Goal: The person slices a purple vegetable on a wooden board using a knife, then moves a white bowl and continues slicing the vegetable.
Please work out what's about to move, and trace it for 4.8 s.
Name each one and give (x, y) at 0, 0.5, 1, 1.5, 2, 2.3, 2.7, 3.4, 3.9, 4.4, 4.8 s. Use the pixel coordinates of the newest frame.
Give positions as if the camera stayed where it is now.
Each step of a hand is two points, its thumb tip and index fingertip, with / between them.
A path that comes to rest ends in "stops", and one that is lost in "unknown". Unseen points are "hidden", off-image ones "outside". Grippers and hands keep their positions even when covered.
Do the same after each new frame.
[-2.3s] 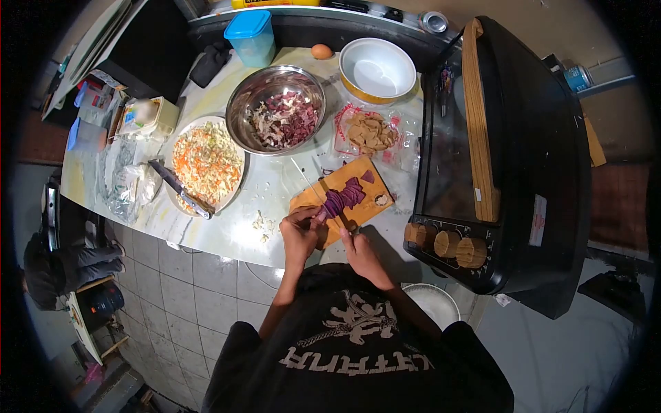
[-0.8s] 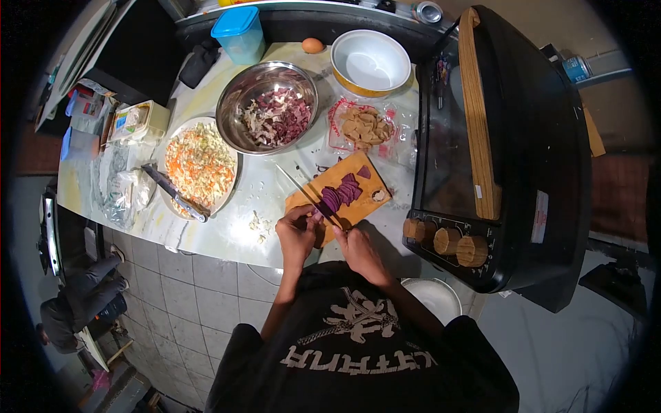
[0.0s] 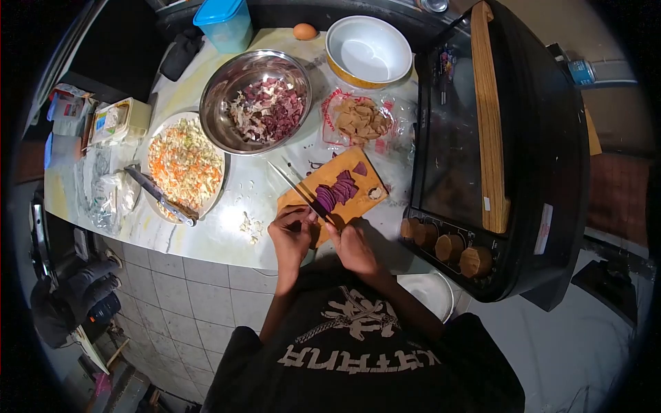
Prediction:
long kitchen knife with grey-green handle: (307, 199) (311, 199) (311, 205) (312, 204) (314, 203) (313, 203) (313, 202) (319, 195) stops

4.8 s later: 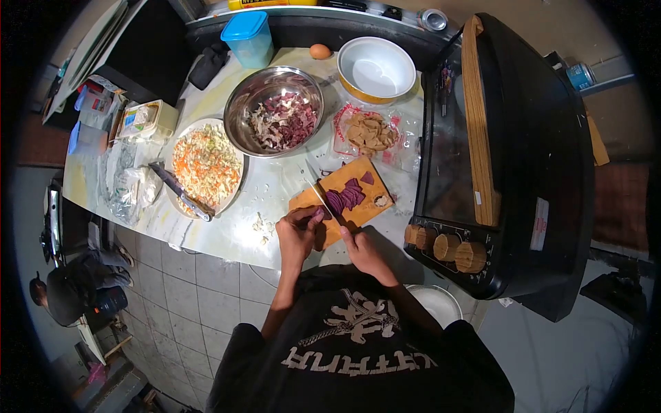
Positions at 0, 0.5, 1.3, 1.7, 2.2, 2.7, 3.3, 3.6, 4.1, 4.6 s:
long kitchen knife with grey-green handle: (327, 203) (322, 203) (315, 207) (317, 206) (317, 207) (316, 206) (316, 206) (315, 207) (314, 206) (320, 206)

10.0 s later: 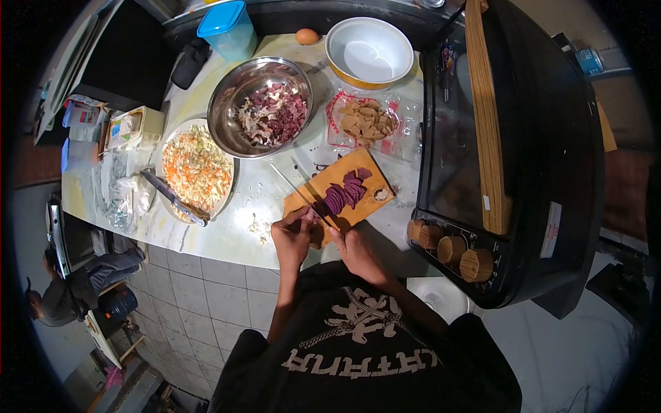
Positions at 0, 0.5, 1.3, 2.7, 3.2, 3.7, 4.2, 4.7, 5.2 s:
long kitchen knife with grey-green handle: (309, 205) (310, 205) (309, 203) (318, 207) (317, 208) (322, 213) (325, 218) stops
right hand: (332, 230)/(344, 246) (331, 228)/(344, 242) (329, 224)/(340, 236) (334, 233)/(346, 250) (334, 235)/(346, 248) (340, 236)/(353, 255) (342, 238)/(356, 254) stops

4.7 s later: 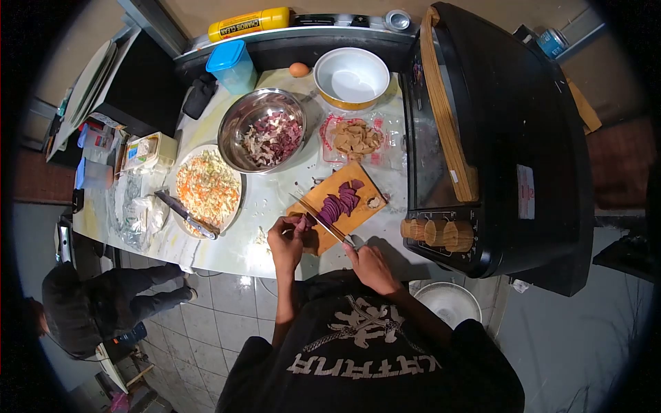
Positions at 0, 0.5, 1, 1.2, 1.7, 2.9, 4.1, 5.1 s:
long kitchen knife with grey-green handle: (326, 227) (327, 223) (328, 225) (329, 219) (328, 220) (355, 200) (369, 193) (343, 190)
white bowl with yellow outside: (351, 77) (351, 77) (351, 77) (351, 77) (351, 77) (352, 76) (341, 61) (107, 206)
purple onion chunk: (301, 222) (311, 224) (299, 223) (304, 222) (311, 222) stops
left hand: (303, 220)/(300, 221) (309, 223)/(310, 218) (296, 218)/(296, 214) (300, 219)/(301, 214) (313, 220)/(313, 215) (335, 88)/(309, 73) (316, 91)/(293, 77) (118, 221)/(116, 235)
right hand: (346, 245)/(359, 260) (346, 243)/(359, 257) (343, 242)/(355, 257) (348, 237)/(358, 254) (344, 238)/(356, 256) (369, 234)/(371, 255) (381, 231)/(376, 250) (358, 225)/(358, 247)

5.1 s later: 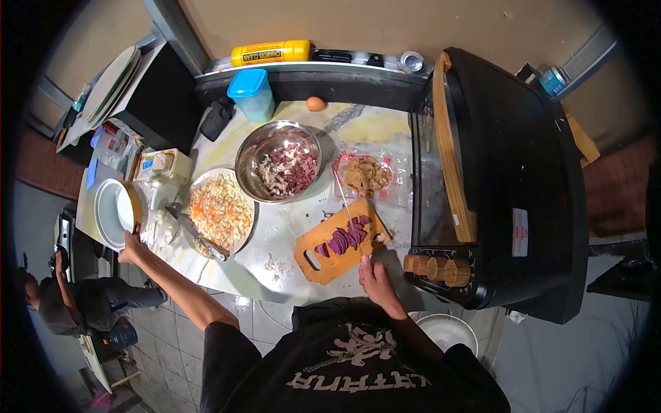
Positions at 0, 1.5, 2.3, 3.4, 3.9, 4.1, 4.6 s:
long kitchen knife with grey-green handle: (352, 225) (345, 242) (342, 251) (339, 254) stops
white bowl with yellow outside: (119, 214) (143, 220) (143, 220) (143, 220) hidden hidden hidden
left hand: (127, 229)/(124, 243) (324, 260)/(324, 243) (323, 254)/(324, 243) (323, 255)/(323, 247) (325, 253)/(324, 245) stops
right hand: (365, 258)/(363, 278) (358, 270)/(364, 286) (359, 275)/(365, 287) (357, 273)/(365, 288) (352, 275)/(360, 289) stops

